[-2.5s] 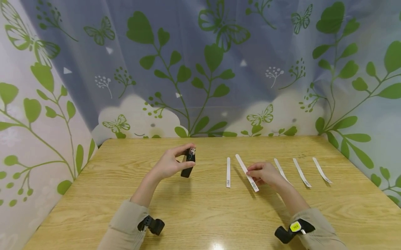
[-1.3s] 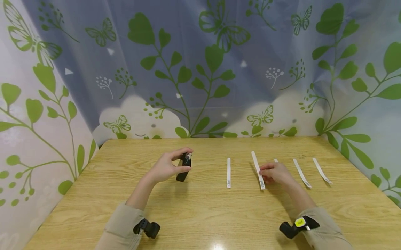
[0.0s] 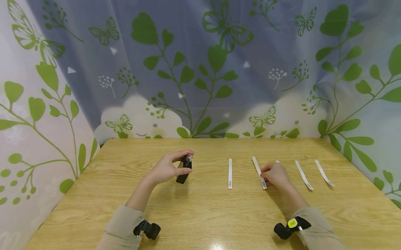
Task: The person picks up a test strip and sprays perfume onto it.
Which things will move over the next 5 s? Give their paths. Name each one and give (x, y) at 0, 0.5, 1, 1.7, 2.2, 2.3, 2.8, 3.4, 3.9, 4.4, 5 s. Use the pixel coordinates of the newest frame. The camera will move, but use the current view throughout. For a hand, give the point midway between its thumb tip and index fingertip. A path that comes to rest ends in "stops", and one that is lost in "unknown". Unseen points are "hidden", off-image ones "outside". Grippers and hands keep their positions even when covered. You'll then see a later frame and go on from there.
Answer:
right hand: (258, 172) (259, 173) (259, 173) (260, 165) (250, 155) (248, 153) (237, 157) (231, 165) (229, 169) (230, 171) (230, 172)

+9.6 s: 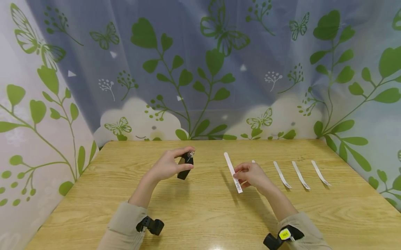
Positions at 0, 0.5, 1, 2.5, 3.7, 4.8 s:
black perfume spray bottle: (185, 165) (186, 165) (185, 164) (172, 161) (160, 169) (157, 174)
left hand: (195, 156) (196, 156) (194, 154) (179, 151) (166, 158) (162, 164)

